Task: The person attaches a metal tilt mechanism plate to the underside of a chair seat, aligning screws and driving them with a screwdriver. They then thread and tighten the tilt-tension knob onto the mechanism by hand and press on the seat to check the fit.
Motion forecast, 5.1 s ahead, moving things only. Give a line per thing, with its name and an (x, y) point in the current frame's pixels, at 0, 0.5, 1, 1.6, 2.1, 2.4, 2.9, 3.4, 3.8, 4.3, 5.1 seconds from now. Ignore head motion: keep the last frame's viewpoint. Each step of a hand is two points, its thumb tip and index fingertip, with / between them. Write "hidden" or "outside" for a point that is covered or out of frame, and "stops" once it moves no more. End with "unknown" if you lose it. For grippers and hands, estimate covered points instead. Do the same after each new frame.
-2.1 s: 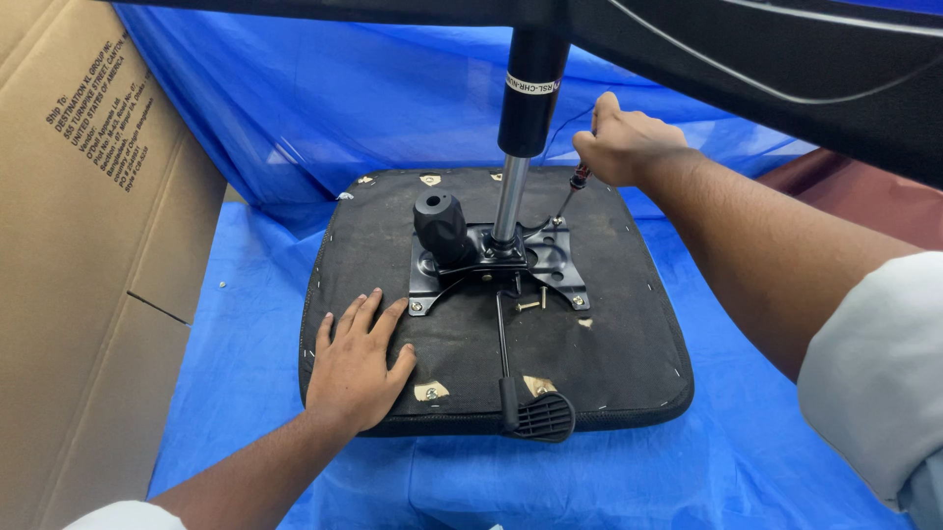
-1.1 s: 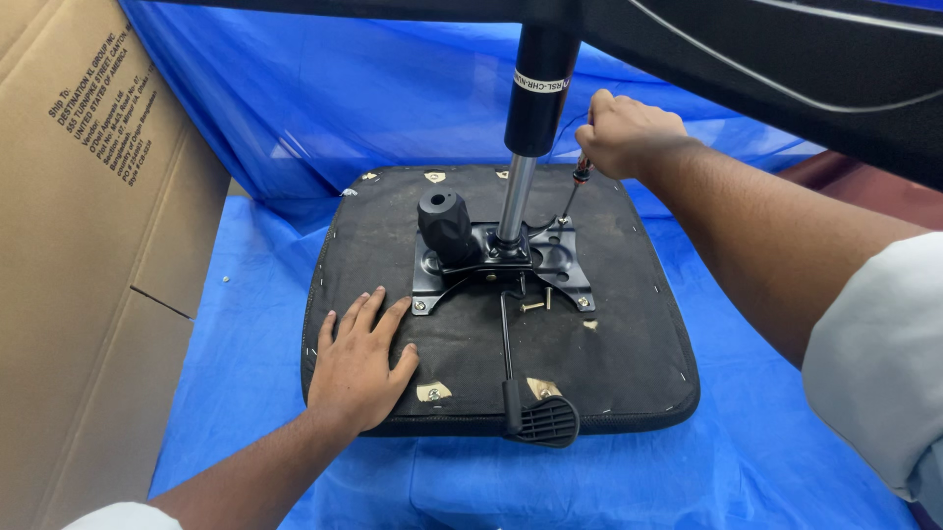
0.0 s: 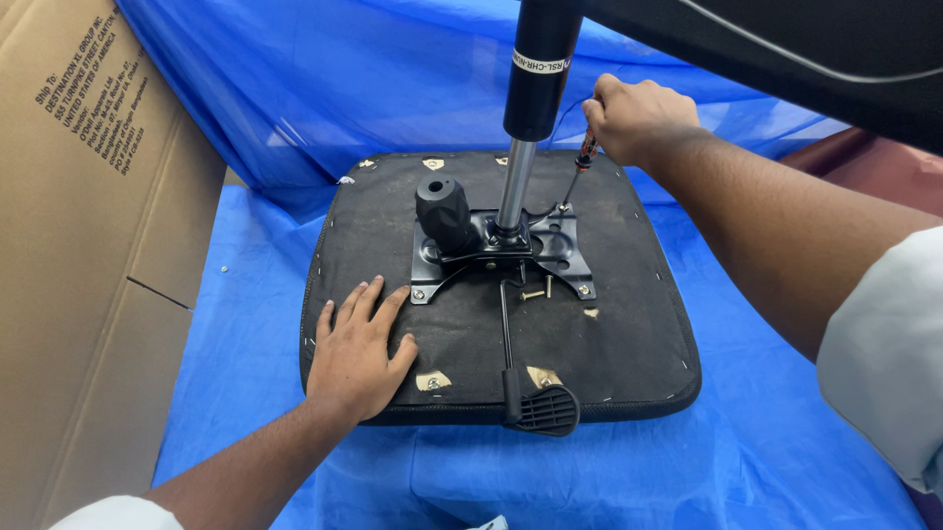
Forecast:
right hand: (590, 109)/(608, 111) (591, 102)/(609, 103) (590, 98)/(606, 102) (588, 105)/(605, 103) (576, 107)/(593, 98) (587, 106)/(601, 107) (594, 119)/(605, 112) (605, 121)/(617, 109) (590, 111)/(604, 96) (589, 118)/(600, 107) (586, 103)/(598, 96)

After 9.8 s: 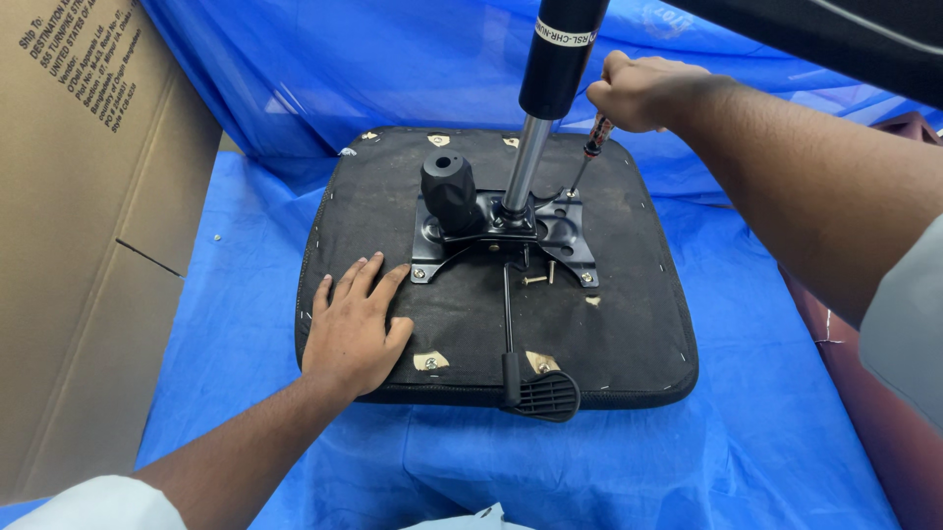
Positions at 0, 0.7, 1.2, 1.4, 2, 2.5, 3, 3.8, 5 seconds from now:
screwdriver with red and black handle: (594, 144) (597, 144) (596, 145) (593, 142) (594, 143) (581, 145) (567, 145) stops
left hand: (399, 324)/(398, 267) (401, 322)/(399, 266) (400, 319)/(398, 263) (400, 318)/(398, 262) (394, 314)/(394, 260) (384, 310)/(384, 257) (373, 311)/(374, 257) (369, 302)/(360, 250) (368, 302)/(361, 250)
right hand: (603, 91)/(620, 81) (597, 89)/(614, 76) (601, 99)/(619, 83) (597, 110)/(615, 90) (610, 113)/(620, 102) (587, 109)/(606, 112) (573, 103)/(582, 101) (565, 93)/(573, 98) (566, 104)/(573, 97)

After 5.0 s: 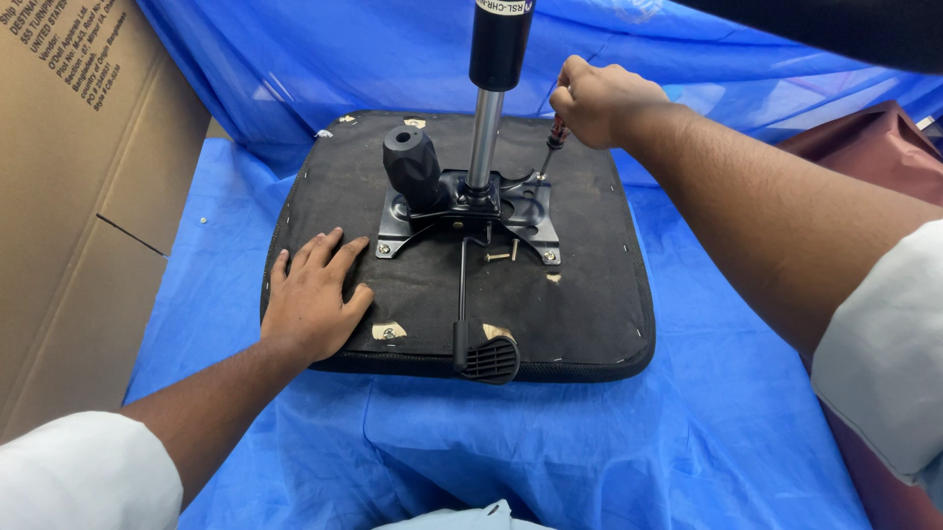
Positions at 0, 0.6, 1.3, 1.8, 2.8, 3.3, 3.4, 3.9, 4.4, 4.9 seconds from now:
right hand: (562, 97)/(571, 92) (555, 98)/(569, 87) (566, 93)/(573, 86) (563, 91)/(574, 87) (563, 94)/(576, 84) (562, 101)/(585, 81) (554, 99)/(590, 80) (568, 90)/(582, 89) (573, 87)/(583, 85) (574, 87)/(588, 82)

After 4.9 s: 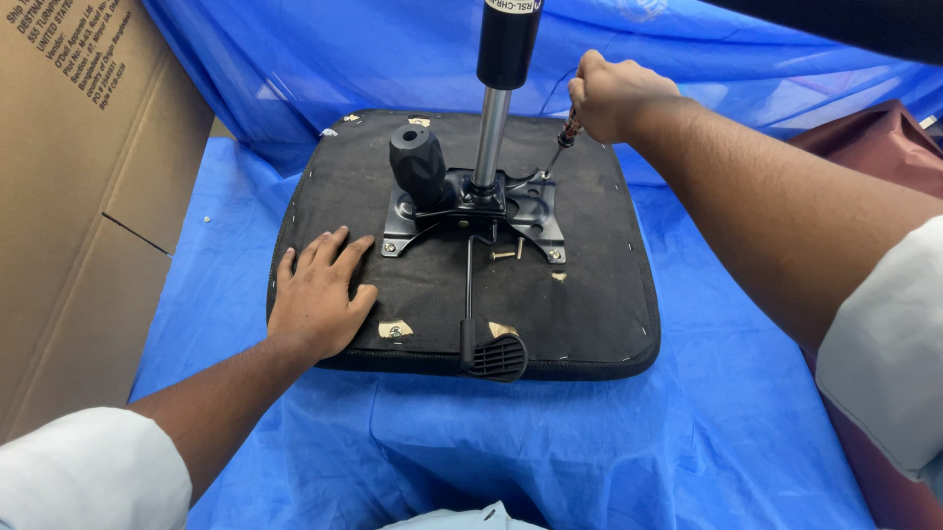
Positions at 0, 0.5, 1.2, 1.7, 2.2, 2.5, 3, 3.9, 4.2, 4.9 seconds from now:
screwdriver with red and black handle: (569, 134) (572, 135) (568, 134) (564, 134) (564, 135) (567, 132) (569, 142) (583, 237) (525, 279) (395, 329)
left hand: (368, 291)/(364, 238) (368, 289)/(364, 236) (368, 289)/(365, 237) (368, 289)/(365, 236) (368, 288)/(364, 236) (368, 288)/(365, 235) (371, 291)/(368, 238) (383, 306)/(378, 250) (436, 315)/(422, 221) (390, 340)/(364, 343)
right hand: (578, 89)/(592, 84) (580, 87)/(594, 86) (571, 94)/(589, 87) (566, 88)/(579, 86) (567, 91)/(580, 86) (575, 86)/(587, 88) (579, 98)/(584, 108) (660, 226)/(629, 231) (600, 267)/(571, 269) (552, 287)/(543, 266)

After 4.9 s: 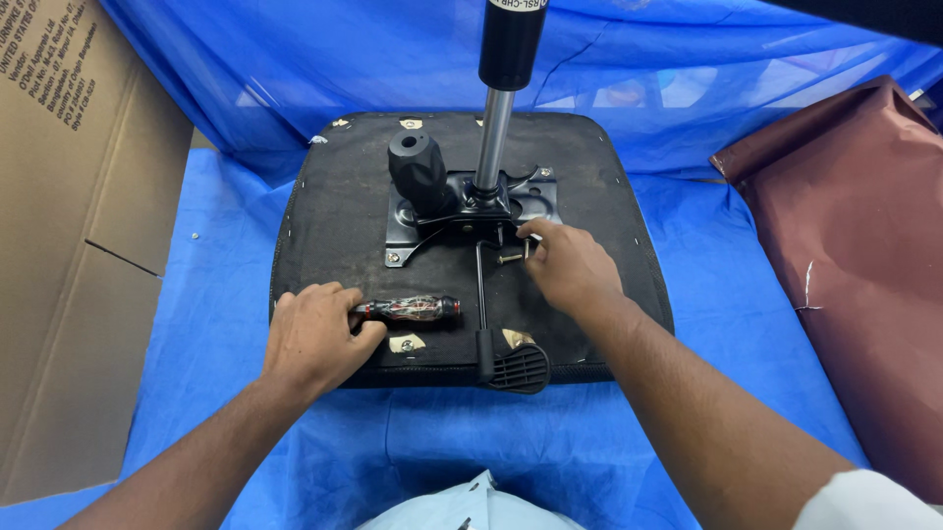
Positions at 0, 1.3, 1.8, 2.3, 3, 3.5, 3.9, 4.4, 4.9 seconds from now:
screwdriver with red and black handle: (380, 311) (452, 294) (452, 294) (452, 294) (452, 294) (452, 294) (452, 294) (457, 299) (468, 242)
silver screw: (511, 258) (442, 252) (421, 171) hidden hidden hidden hidden hidden hidden
left hand: (376, 323)/(350, 328) (426, 240)/(433, 237) (415, 161)/(417, 164) (426, 164)/(429, 166) (426, 172)/(428, 165) (428, 175)/(430, 170) (427, 173)/(427, 166) (417, 167)/(416, 150) (439, 264)/(445, 223)
right hand: (534, 260)/(524, 240) (451, 269)/(455, 252) (489, 322)/(465, 280) (492, 323)/(469, 283) (493, 320)/(470, 282) (493, 322)/(472, 283) (492, 321)/(473, 285) (477, 316)/(471, 295) (475, 266)/(484, 243)

